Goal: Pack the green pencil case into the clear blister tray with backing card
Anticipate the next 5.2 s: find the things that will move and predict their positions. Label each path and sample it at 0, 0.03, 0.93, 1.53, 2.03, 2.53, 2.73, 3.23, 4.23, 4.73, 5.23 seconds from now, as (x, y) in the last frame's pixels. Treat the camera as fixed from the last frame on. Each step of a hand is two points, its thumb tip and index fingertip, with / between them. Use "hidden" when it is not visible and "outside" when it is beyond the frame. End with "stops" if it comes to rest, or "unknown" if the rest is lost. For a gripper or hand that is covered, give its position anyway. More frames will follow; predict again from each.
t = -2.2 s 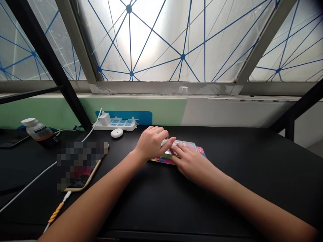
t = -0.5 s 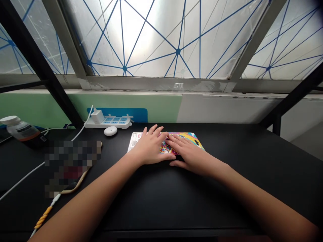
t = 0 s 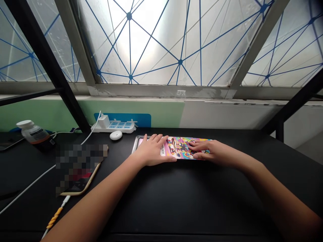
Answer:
green pencil case with cartoon lids: hidden hidden (163, 146) (164, 145) (164, 146) (166, 145) (166, 145) (171, 155) (175, 182) (173, 171) (169, 173)
colorful printed backing card: (179, 148) (180, 148) (223, 153) (179, 178) (173, 172) stops
left hand: (176, 158)/(169, 137) (176, 158)/(169, 136) (163, 143)/(158, 134) (165, 142)/(161, 134) (166, 143)/(162, 136) (167, 143)/(164, 137) (168, 142)/(164, 138) (155, 160)/(166, 153) (148, 193)/(135, 154) (147, 181)/(144, 167) (149, 187)/(140, 158)
right hand: (191, 156)/(185, 149) (189, 155)/(184, 149) (215, 155)/(198, 145) (159, 196)/(152, 175) (171, 152)/(170, 154) (178, 147)/(179, 140) (178, 146)/(180, 139) (203, 161)/(195, 150) (198, 151)/(198, 146) (202, 173)/(198, 159) (168, 169)/(170, 164)

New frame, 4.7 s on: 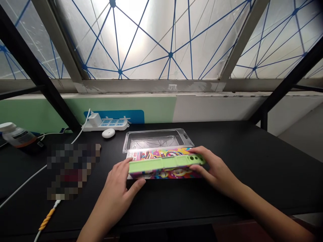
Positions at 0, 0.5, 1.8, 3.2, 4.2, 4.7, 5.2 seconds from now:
green pencil case with cartoon lids: (166, 164) (161, 166) (165, 166) (158, 139) (148, 138) (149, 144) (149, 145)
clear plastic blister tray: (157, 140) (157, 140) (157, 140) (159, 140) (148, 139) (149, 145) (149, 147)
colorful printed backing card: (164, 165) (164, 165) hidden (164, 162) (181, 168) (197, 149) (208, 148)
left hand: (140, 176)/(138, 162) (142, 180)/(133, 154) (123, 172)/(129, 156) (163, 135)/(153, 126) (153, 136)/(148, 128) (164, 145)/(159, 132) (166, 145)/(160, 133)
right hand: (192, 163)/(189, 151) (160, 163)/(162, 158) (197, 167)/(193, 151) (168, 177)/(160, 161) (181, 145)/(188, 147) (181, 138)/(183, 139) (189, 137)/(190, 141)

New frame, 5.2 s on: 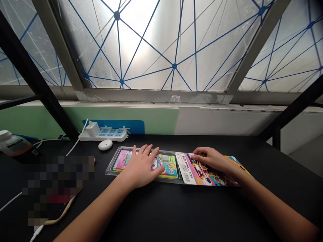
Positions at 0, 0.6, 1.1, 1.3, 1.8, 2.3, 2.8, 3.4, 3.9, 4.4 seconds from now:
green pencil case with cartoon lids: (146, 164) (148, 164) (148, 165) (157, 169) (164, 170) hidden hidden (163, 161) stops
clear plastic blister tray: (146, 165) (149, 164) (148, 165) (157, 170) (166, 173) hidden hidden (165, 160) stops
colorful printed backing card: (213, 169) (226, 170) (212, 175) (210, 177) (210, 176) (167, 171) (173, 165) (170, 173) (164, 176) (164, 173)
left hand: (165, 166)/(160, 149) (164, 166)/(160, 150) (167, 165)/(162, 150) (175, 163)/(172, 150) (136, 133)/(144, 138) (138, 135)/(148, 144) (156, 147)/(150, 150) (163, 160)/(156, 157) (158, 174)/(157, 151) (163, 173)/(159, 148)
right hand: (192, 156)/(193, 159) (198, 154)/(198, 154) (190, 157)/(190, 159) (189, 159)/(190, 160) (194, 169)/(191, 156) (142, 169)/(148, 155) (177, 160)/(179, 152) (173, 168)/(169, 168) (177, 169)/(175, 155) (173, 166)/(172, 152)

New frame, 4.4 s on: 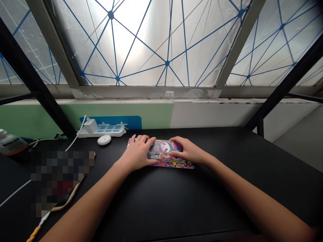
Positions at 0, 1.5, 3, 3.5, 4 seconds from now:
green pencil case with cartoon lids: (160, 150) hidden (142, 143) (151, 145) (152, 145)
clear plastic blister tray: (160, 149) hidden (141, 144) (151, 146) (152, 144)
colorful printed backing card: (161, 161) (164, 147) (218, 144) (159, 174) (157, 171)
left hand: (160, 160)/(156, 139) (160, 161)/(153, 137) (145, 143)/(143, 134) (154, 146)/(153, 138) (149, 141)/(147, 138)
right hand: (170, 153)/(168, 142) (176, 163)/(170, 152) (197, 144)/(178, 135) (127, 199)/(123, 174) (160, 143)/(161, 142)

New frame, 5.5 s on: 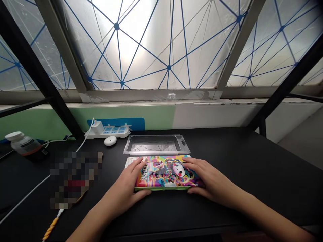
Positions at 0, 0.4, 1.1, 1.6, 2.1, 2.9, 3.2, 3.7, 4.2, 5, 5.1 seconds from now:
green pencil case with cartoon lids: (166, 173) (170, 176) (167, 173) (163, 171) (162, 169) (160, 171) (164, 179) (165, 170) (158, 144) (156, 147) (158, 147)
colorful printed backing card: (161, 168) (161, 168) (161, 168) (161, 168) (161, 168) (161, 168) (161, 168) (161, 168) (161, 168) (161, 168) (163, 183)
left hand: (146, 190)/(147, 163) (146, 190)/(136, 151) (145, 174)/(141, 169) (145, 183)/(140, 157) (147, 181)/(136, 150) unknown
right hand: (191, 191)/(184, 168) (188, 156)/(191, 162) (191, 165)/(194, 171) (168, 171)/(171, 163) (165, 162)/(165, 159) (168, 158)/(169, 158) (180, 207)/(180, 203) (193, 167)/(190, 154) (188, 157)/(188, 137) (167, 167)/(164, 157) (161, 184)/(157, 171)

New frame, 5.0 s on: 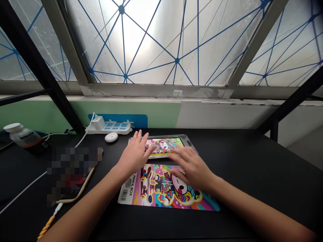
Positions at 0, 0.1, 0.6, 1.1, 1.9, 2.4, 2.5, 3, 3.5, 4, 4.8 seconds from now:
green pencil case with cartoon lids: (159, 147) (161, 146) (153, 145) (148, 152) (146, 152) (156, 157) (159, 160) (167, 159) hidden hidden (167, 151)
clear plastic blister tray: (160, 147) (162, 146) (154, 145) (148, 152) (148, 153) (157, 158) (160, 160) (168, 160) hidden hidden (167, 149)
colorful printed backing card: (167, 186) (166, 186) (172, 195) (206, 160) (213, 160) (206, 162) (206, 163) (207, 162) (164, 157) (168, 153) (168, 161)
left hand: (155, 145)/(148, 134) (160, 145)/(153, 133) (154, 146)/(152, 136) (159, 145)/(154, 144) (161, 151)/(156, 141) (170, 154)/(167, 144) (175, 153)/(172, 146) (138, 127)/(147, 133) (142, 127)/(147, 134) (158, 145)/(152, 139) (161, 160)/(159, 141)
right hand: (170, 169)/(167, 157) (163, 187)/(160, 172) (167, 174)/(173, 172) (196, 149)/(199, 151) (194, 146)/(196, 149) (187, 145)/(189, 149) (186, 146)/(188, 150) (191, 157)/(188, 145) (141, 155)/(145, 145) (179, 150)/(186, 144) (178, 159)/(176, 148)

